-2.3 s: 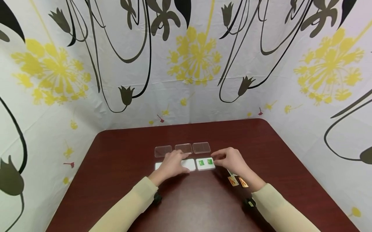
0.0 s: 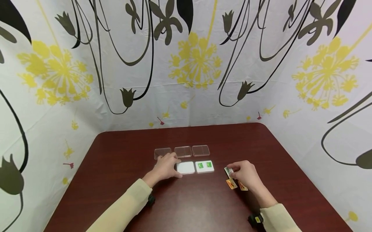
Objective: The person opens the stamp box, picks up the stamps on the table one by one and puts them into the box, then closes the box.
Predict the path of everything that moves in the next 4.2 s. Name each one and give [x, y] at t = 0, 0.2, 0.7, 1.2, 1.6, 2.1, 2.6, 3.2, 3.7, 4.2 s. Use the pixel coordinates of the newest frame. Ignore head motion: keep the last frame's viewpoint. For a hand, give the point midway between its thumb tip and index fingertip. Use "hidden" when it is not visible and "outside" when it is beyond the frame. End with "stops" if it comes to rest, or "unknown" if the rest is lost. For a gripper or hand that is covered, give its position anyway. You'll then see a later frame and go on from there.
white stamp with dark green print: [228, 171] [227, 169] [215, 165] [199, 164] [192, 166] stops
right hand: [232, 171] [231, 169] [219, 164] [202, 163] [195, 164] [192, 165] [193, 166] [193, 166] [196, 164] [207, 164]

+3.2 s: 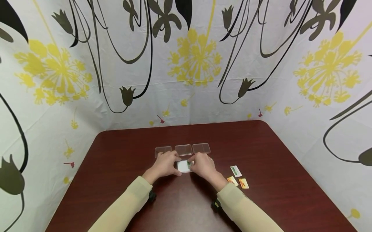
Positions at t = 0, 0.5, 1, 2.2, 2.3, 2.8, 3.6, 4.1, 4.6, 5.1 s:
white stamp with dark green print: [236, 171] [236, 171] hidden [236, 170] [236, 170] [235, 170] [234, 171] [234, 168] [230, 164] [218, 164]
right hand: [194, 164] [196, 162] [207, 162] [236, 171] [237, 170] [237, 171] [238, 171] [236, 167] [233, 163] [221, 164]

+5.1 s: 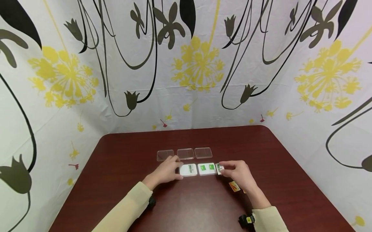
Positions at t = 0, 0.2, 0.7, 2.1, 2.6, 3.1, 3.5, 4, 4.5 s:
white stamp with dark green print: [220, 168] [214, 168] [202, 166] [185, 169] stops
left hand: [187, 170] [187, 171] [187, 170] [185, 171] [185, 171] [185, 171] [185, 171] [183, 168] [174, 169]
right hand: [223, 168] [218, 167] [205, 164] [187, 167] [187, 168] [189, 167] [188, 164] [196, 161] [217, 164]

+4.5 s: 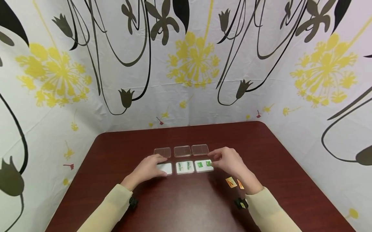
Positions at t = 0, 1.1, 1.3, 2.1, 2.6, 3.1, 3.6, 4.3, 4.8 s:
orange stamp: [231, 182] [230, 182] [230, 182] [229, 182] [226, 174] [215, 169] [195, 164] [170, 161] [166, 167]
left hand: [171, 166] [165, 171] stops
right hand: [213, 161] [233, 184] [234, 184] [232, 183] [228, 174] [217, 168] [196, 165] [171, 160] [168, 165]

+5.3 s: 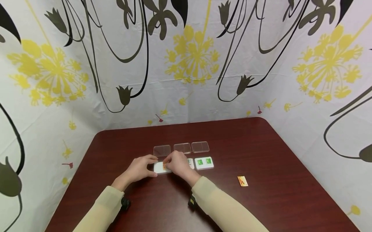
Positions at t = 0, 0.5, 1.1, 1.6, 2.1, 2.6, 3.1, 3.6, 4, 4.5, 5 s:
orange stamp: [242, 181] [242, 181] [242, 181] [242, 181] [242, 181] [242, 181] [242, 181] [241, 180] [240, 180] [238, 182] [238, 175]
right hand: [168, 164] [168, 165] [168, 164] [171, 157] [190, 153] [221, 159] [242, 172] [243, 180] [245, 181] [241, 179] [241, 173]

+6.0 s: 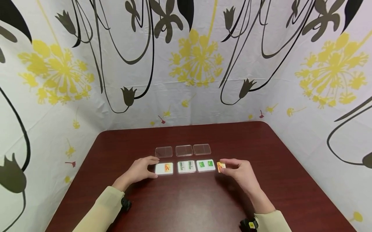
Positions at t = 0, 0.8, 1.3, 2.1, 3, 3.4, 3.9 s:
orange stamp: [221, 167] [187, 163] [168, 161] [160, 166] stops
right hand: [224, 165] [190, 161] [171, 158] [162, 163] stops

